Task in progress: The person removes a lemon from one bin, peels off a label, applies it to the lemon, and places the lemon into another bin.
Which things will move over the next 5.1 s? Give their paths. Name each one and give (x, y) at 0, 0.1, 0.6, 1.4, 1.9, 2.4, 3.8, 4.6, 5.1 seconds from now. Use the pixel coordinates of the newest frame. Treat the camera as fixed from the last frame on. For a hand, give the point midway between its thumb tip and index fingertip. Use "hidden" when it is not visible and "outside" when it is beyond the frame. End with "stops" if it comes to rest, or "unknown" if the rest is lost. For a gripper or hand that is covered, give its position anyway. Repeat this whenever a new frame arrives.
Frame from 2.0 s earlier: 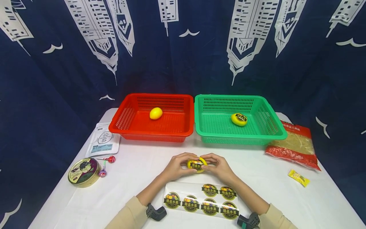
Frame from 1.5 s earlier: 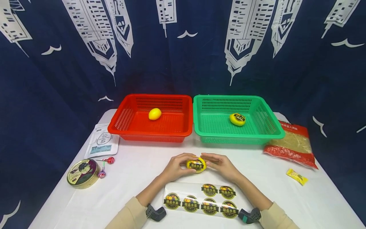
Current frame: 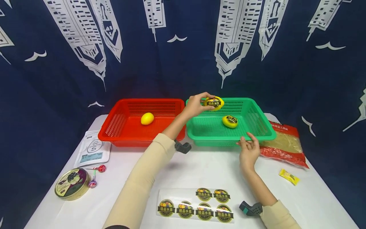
yellow lemon: (213, 104) (216, 102) (217, 110) (215, 121) stops
yellow lemon: (148, 118) (148, 118) (148, 118) (148, 118) (148, 118) (148, 118) (145, 120) (143, 115) (158, 121)
left hand: (218, 104) (221, 102) (222, 109) (222, 115) (204, 113) (128, 136) stops
right hand: (249, 135) (249, 135) (250, 136) (250, 136) (249, 136) (220, 126) (145, 113) (146, 113) (160, 120)

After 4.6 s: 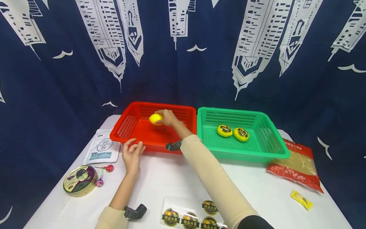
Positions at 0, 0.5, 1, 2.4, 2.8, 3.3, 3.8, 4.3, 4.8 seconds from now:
yellow lemon: (156, 119) (174, 126) (207, 180) (206, 182) stops
round black and gold sticker: (210, 207) (210, 207) (210, 207) (210, 207) (211, 204) (210, 203) (210, 198) (223, 188) (220, 183)
sheet of round stickers: (193, 215) (193, 215) (193, 215) (193, 215) (201, 214) (200, 212) stops
left hand: (142, 140) (142, 141) (143, 141) (191, 195) (191, 195) (191, 191) (190, 192) (203, 177) (207, 180)
right hand: (159, 117) (176, 126) (209, 179) (222, 190) (217, 197) (216, 199) (220, 195) (233, 187) (229, 182)

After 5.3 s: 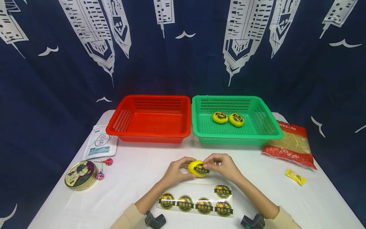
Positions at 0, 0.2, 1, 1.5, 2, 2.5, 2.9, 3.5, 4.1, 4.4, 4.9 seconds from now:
right hand: (208, 165) (206, 163) (204, 163) (205, 163) (206, 163) (205, 162) (204, 162) (202, 167) stops

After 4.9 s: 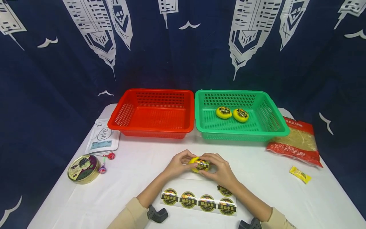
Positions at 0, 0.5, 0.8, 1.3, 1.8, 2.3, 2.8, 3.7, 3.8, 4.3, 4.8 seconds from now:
yellow lemon: (199, 165) (200, 165) (199, 164) (198, 164) (198, 164) (198, 165) (198, 166) (201, 145) (207, 132) (230, 111) (223, 122)
round black and gold sticker: (202, 165) (202, 165) (200, 164) (198, 164) (199, 165) (198, 165) (199, 167) (201, 146) (207, 132) (232, 111) (225, 121)
left hand: (200, 162) (199, 162) (198, 160) (201, 162) (203, 164) (203, 165) (204, 166) (207, 146) (212, 132) (237, 110) (230, 121)
right hand: (204, 165) (205, 165) (206, 165) (205, 163) (206, 162) (206, 160) (211, 159) (259, 130) stops

